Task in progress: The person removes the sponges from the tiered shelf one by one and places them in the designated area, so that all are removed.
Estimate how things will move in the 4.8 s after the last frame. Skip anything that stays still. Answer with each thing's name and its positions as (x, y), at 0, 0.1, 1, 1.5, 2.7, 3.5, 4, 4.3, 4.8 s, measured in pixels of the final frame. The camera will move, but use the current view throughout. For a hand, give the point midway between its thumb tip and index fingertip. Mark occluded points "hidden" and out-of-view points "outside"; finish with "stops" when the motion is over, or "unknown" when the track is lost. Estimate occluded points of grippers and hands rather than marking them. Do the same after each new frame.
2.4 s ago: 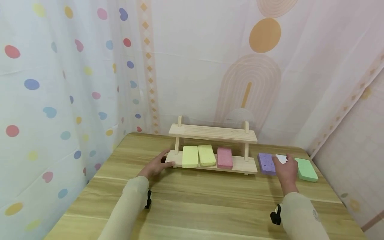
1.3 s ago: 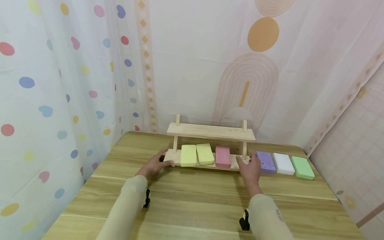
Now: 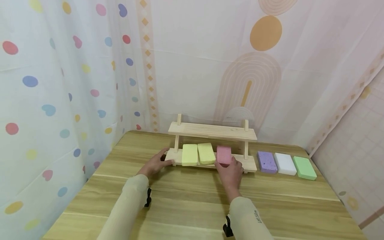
pink sponge: (224, 155) (224, 155) (224, 155) (224, 155) (239, 155) (247, 159) (261, 164) (269, 168) (272, 178)
right hand: (215, 159) (214, 159) (215, 160) (216, 160) (230, 160) (239, 165) (254, 169) (261, 173) (264, 182)

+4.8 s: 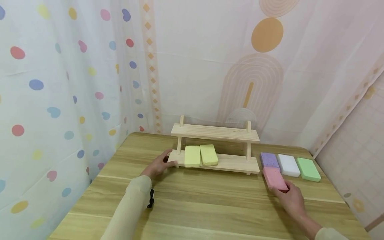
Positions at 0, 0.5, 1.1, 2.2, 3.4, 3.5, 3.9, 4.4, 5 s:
right hand: (267, 183) (268, 186) (269, 184) (248, 167) (220, 155) (219, 154) (211, 154) (205, 154) (201, 156)

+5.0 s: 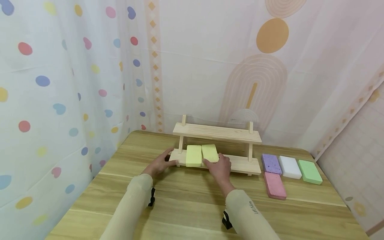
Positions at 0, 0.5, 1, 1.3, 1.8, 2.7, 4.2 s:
yellow sponge: (210, 153) (210, 154) (211, 154) (213, 153) (220, 153) (235, 158) (276, 166)
right hand: (203, 156) (201, 156) (203, 157) (207, 155) (213, 155) (228, 161) (266, 171)

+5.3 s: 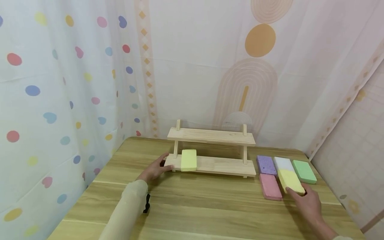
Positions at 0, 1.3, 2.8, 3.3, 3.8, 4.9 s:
right hand: (282, 185) (283, 190) (268, 173) (254, 168) (239, 163) (200, 162)

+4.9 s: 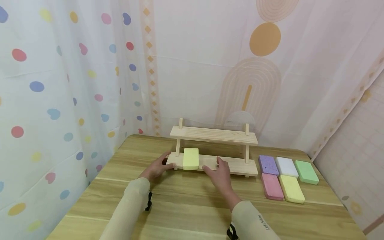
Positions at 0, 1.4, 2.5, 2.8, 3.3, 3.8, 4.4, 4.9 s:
yellow sponge: (191, 159) (190, 157) (192, 157) (199, 156) (210, 157) (222, 159) (237, 162) (252, 167)
right hand: (202, 161) (180, 161) (183, 162) (190, 161) (202, 162) (215, 163) (229, 166) (243, 171)

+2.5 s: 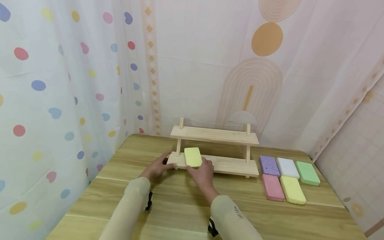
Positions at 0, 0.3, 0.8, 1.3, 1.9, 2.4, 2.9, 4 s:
yellow sponge: (193, 157) (199, 156) (210, 157) (223, 159) (238, 163) (253, 167) (266, 171) (307, 183)
right hand: (184, 162) (191, 161) (203, 162) (215, 163) (229, 166) (243, 171) (258, 175) (302, 184)

